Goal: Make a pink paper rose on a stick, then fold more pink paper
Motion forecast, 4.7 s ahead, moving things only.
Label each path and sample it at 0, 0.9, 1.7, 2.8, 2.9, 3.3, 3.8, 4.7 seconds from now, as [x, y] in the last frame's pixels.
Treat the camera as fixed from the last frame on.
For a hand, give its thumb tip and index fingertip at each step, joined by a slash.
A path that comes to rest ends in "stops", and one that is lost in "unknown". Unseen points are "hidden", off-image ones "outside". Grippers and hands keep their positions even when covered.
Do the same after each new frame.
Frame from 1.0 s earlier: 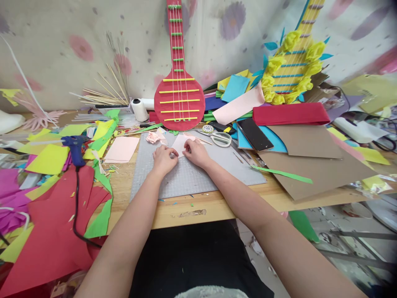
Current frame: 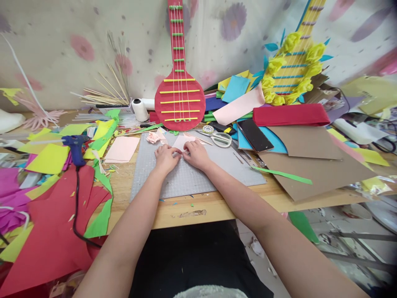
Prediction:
right hand: [183, 153]/[184, 151] [187, 153]/[186, 147] [191, 150]/[188, 143] [189, 153]/[186, 150] [187, 154]/[185, 149] [186, 155]/[185, 150] stops

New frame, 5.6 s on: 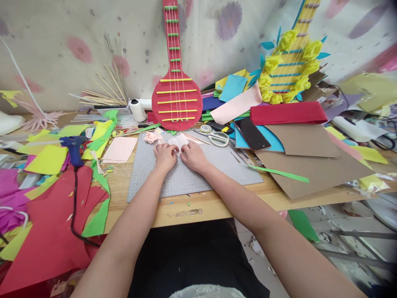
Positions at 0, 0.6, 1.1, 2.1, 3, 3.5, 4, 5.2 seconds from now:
small pale pink paper square: [179, 142] [182, 148] [182, 149] [178, 151] [176, 150] stops
left hand: [173, 153]/[178, 152] [171, 157]/[180, 148] [184, 154]/[183, 147] [169, 155]/[174, 145] [171, 155]/[175, 144] [171, 155]/[172, 152] [169, 158]/[171, 157] [174, 156]/[174, 155]
right hand: [182, 154]/[182, 152] [196, 149]/[188, 144] [198, 148]/[191, 143] [188, 156]/[179, 151] [178, 161]/[178, 153] [178, 159]/[175, 158] [179, 154]/[177, 149] [181, 154]/[178, 152]

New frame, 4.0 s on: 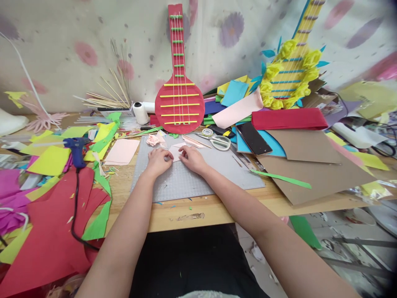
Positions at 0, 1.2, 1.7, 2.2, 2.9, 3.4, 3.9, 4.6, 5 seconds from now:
left hand: [171, 160]/[173, 160] [176, 159]/[176, 158] [176, 160]/[175, 157] [175, 160]/[175, 153] [174, 161]/[177, 150] [176, 159]/[180, 158] [181, 163]/[184, 158] [182, 161]/[184, 155] [183, 161]/[187, 156]
right hand: [181, 157]/[179, 152] [183, 157]/[180, 155] [186, 156]/[182, 155] [190, 157]/[184, 151] [186, 157]/[181, 152] stops

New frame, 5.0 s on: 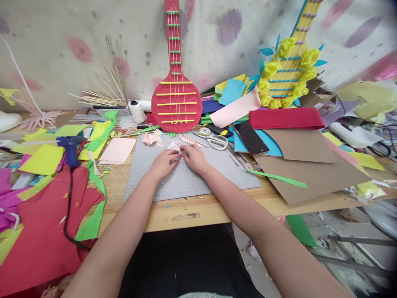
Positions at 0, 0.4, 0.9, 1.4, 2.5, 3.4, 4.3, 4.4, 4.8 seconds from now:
left hand: [179, 161]/[183, 155] [179, 160]/[183, 157] [180, 161]/[183, 158] [179, 160]/[184, 158] [183, 159]/[182, 156] [171, 159]/[176, 157] [177, 155]/[176, 157] [177, 155]/[176, 156] [176, 154]/[176, 150]
right hand: [183, 154]/[179, 149] [183, 152]/[184, 144] [185, 151]/[184, 144] [184, 151]/[185, 145] [188, 149]/[187, 144] [183, 157]/[180, 150] [181, 150]/[179, 157] [181, 151]/[179, 155] [180, 157]/[180, 152]

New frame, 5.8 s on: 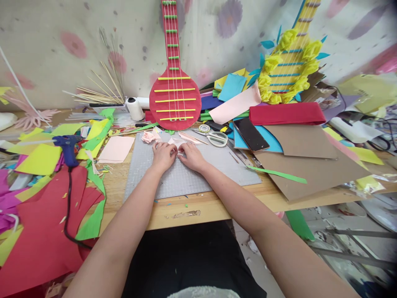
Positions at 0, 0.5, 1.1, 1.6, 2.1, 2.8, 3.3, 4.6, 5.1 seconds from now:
left hand: [176, 152]/[177, 152] [174, 153]/[176, 152] [169, 153]/[177, 152] [178, 155]/[176, 152] [166, 153]/[172, 139] [169, 156]/[172, 142] [171, 154]/[173, 145] [170, 151]/[167, 143] [171, 151]/[172, 150]

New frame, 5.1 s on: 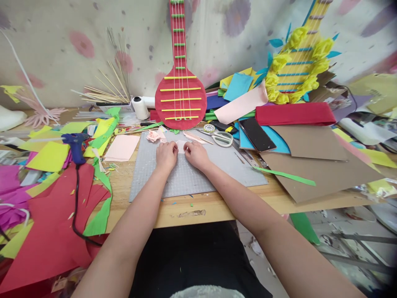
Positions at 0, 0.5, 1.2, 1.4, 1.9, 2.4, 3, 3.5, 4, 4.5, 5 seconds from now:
small pale pink paper square: [181, 147] [181, 147] [181, 146] [181, 146] [180, 147] [185, 148] [185, 147] [190, 151] [191, 152] [189, 149] [181, 145]
left hand: [176, 150]/[177, 149] [179, 151]/[178, 150] [174, 152]/[178, 151] [180, 152]/[178, 151] [167, 145]/[172, 138] [178, 147]/[179, 136] [176, 144]/[179, 137] [181, 152]/[185, 143] [187, 154]/[185, 141] [187, 148]/[187, 147] [187, 154]/[186, 147]
right hand: [187, 150]/[184, 150] [186, 151]/[184, 150] [190, 152]/[185, 151] [190, 152]/[185, 150] [193, 151]/[187, 145] [200, 147]/[197, 139] [202, 146]/[200, 138] [202, 145]/[200, 138] [203, 145]/[201, 138] [201, 144]/[200, 137] [190, 150]/[185, 144]

